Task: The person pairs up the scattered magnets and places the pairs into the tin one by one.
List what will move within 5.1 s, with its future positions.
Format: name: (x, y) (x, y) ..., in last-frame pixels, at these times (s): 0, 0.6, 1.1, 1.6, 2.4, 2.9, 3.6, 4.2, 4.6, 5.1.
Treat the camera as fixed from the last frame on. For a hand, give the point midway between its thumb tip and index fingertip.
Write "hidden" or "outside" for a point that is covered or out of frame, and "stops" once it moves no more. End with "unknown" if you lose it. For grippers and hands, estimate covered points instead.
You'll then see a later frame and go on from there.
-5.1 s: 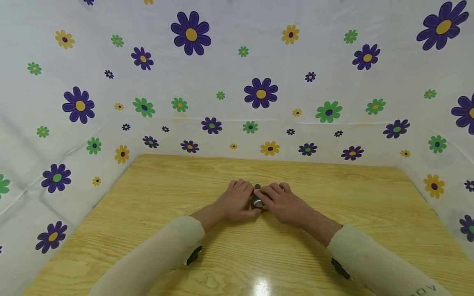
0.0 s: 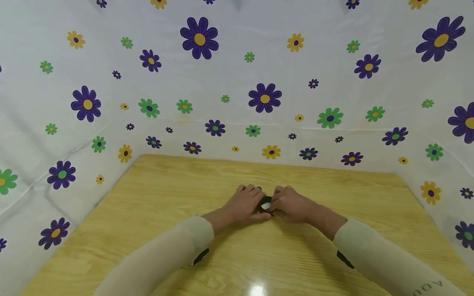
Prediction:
small dark disc magnet: (259, 188) (259, 188) (259, 188) (259, 188) (259, 189) (260, 189) (262, 190) (269, 193) stops
small dark disc magnet: hidden hidden (281, 206) (288, 193) (287, 193) (286, 195) (283, 194) (281, 194) stops
left hand: (259, 202) (257, 207) (251, 207) (243, 191) (248, 185) (250, 186) (252, 187) (259, 190) stops
right hand: (262, 209) (266, 206) (266, 204) (283, 190) (279, 192) (277, 192) (274, 192) (272, 193) stops

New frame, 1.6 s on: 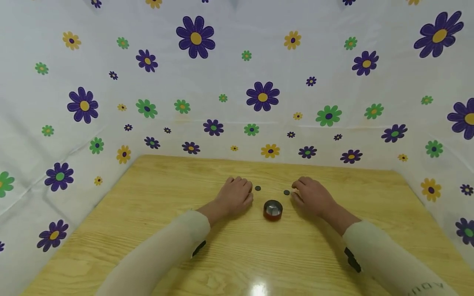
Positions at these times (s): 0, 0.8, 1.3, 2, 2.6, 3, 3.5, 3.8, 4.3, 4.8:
small dark disc magnet: (258, 188) (258, 188) (259, 189) (261, 190) (268, 192) (271, 192) stops
small dark disc magnet: (287, 192) (286, 192) (285, 194) (283, 193) (280, 193) (278, 193) stops
left hand: (242, 190) (247, 185) (249, 185) (251, 187) (258, 189) (261, 190) (260, 189) (256, 190) (253, 199) (260, 207)
right hand: (282, 189) (278, 191) (276, 191) (273, 192) (271, 192) (269, 192) (269, 191) (267, 190) (264, 193) (264, 194)

